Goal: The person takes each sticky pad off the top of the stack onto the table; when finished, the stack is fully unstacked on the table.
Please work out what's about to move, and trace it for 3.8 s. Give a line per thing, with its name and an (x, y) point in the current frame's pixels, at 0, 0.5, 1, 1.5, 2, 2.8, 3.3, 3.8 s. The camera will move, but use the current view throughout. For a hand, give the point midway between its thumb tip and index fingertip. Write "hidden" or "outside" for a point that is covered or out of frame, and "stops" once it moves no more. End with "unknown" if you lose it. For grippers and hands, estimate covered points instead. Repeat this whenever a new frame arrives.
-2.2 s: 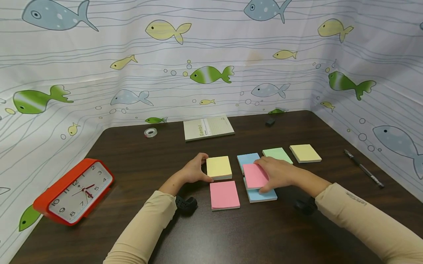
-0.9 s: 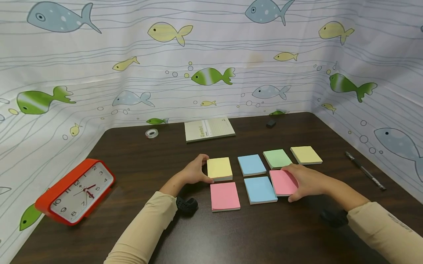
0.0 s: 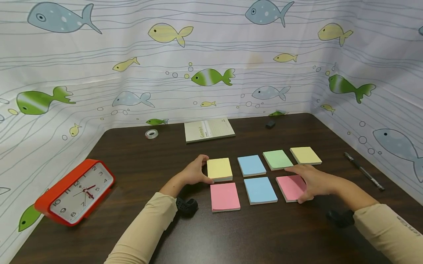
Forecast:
right hand: (289, 187) (282, 182) (274, 179) (260, 177) (237, 170) (218, 170) stops

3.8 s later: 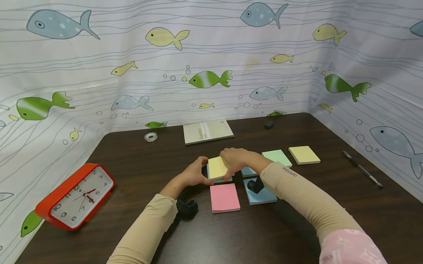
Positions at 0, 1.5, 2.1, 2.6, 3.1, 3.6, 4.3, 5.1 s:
yellow sticky pad: (219, 167) (229, 169) (234, 170) (240, 171) (246, 172) (254, 174) (266, 175) (279, 175)
right hand: (219, 170) (228, 171) (233, 172) (239, 173) (246, 175) (254, 178) (265, 178) (279, 177)

